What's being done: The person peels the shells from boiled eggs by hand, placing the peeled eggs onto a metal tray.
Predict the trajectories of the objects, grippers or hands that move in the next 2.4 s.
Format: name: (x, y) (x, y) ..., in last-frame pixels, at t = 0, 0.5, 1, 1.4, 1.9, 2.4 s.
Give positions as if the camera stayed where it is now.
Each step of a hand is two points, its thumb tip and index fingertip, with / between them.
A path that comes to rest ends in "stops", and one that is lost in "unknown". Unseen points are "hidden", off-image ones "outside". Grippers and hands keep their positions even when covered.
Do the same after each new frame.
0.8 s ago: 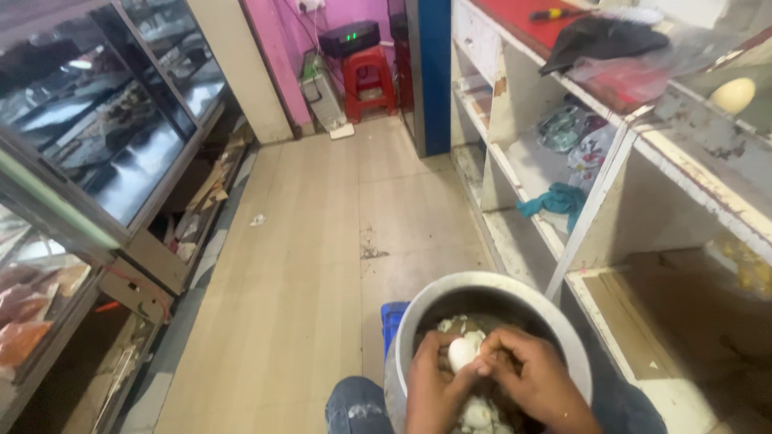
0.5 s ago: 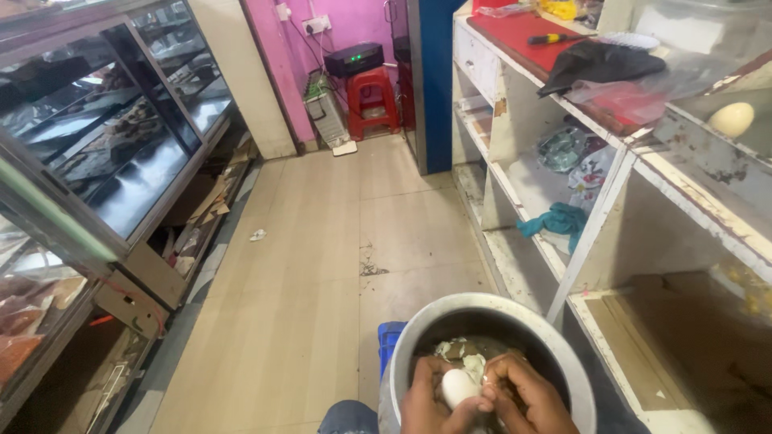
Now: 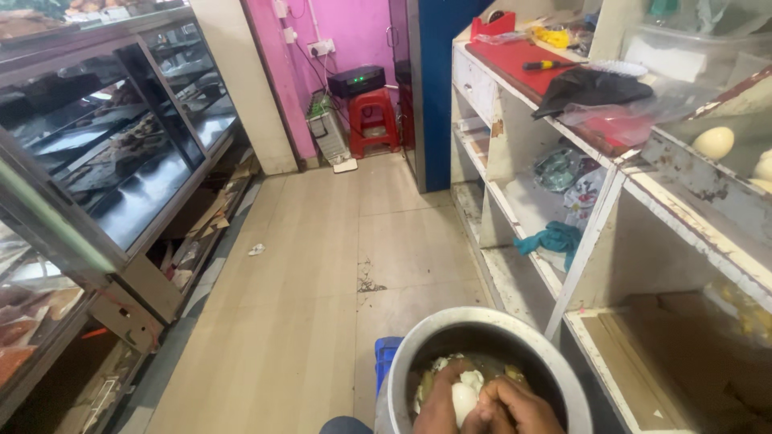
white boiled egg: (466, 399) (466, 401) (461, 411) (474, 411) (481, 422) (477, 424)
left hand: (484, 408)/(458, 367) (477, 408)/(461, 384) (480, 419)/(459, 384) (478, 420)/(464, 379) (487, 422)/(482, 391) (474, 410)/(477, 399)
right hand: (483, 406)/(488, 406) (488, 415)/(501, 410) (491, 415)/(496, 418) (488, 425)/(492, 403) (499, 420)/(492, 392) (496, 417)/(496, 416)

